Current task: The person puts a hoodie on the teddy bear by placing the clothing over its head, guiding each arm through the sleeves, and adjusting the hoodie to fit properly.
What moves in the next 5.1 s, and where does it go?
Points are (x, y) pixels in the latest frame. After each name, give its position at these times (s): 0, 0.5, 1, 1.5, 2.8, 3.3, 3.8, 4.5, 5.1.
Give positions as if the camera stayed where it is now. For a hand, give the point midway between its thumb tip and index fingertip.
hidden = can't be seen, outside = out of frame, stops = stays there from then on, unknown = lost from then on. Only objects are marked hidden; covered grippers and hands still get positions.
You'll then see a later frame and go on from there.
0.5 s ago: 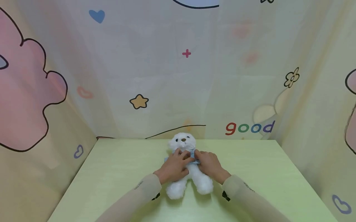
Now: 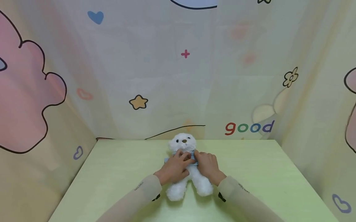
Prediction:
left hand: (193, 161) (193, 161) (194, 160) (195, 162) (197, 158) (195, 162) (195, 161) (181, 152) (174, 163)
right hand: (199, 156) (199, 154) (204, 152) (201, 157) (203, 150) (208, 152) (207, 154) (193, 157) (187, 160)

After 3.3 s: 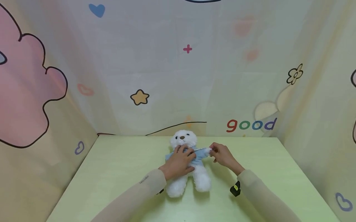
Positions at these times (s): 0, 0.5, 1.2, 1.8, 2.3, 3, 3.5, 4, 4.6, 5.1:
left hand: (196, 159) (196, 158) (182, 149) (175, 160) (179, 156) (181, 156) stops
right hand: (209, 149) (208, 151) (194, 154) (188, 157) (189, 158) (190, 160) (192, 160) stops

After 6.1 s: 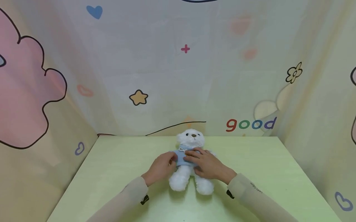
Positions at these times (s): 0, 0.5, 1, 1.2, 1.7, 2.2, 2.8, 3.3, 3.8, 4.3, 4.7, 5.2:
left hand: (177, 157) (173, 152) (177, 151) (176, 152) (176, 151) (177, 152) (172, 149) (174, 149) (173, 149) (173, 149) (172, 150) (169, 151)
right hand: (190, 160) (189, 161) (189, 160) (188, 160) (188, 161) (188, 161) (189, 163) (190, 162) (191, 159) (213, 149) (211, 152) (215, 152)

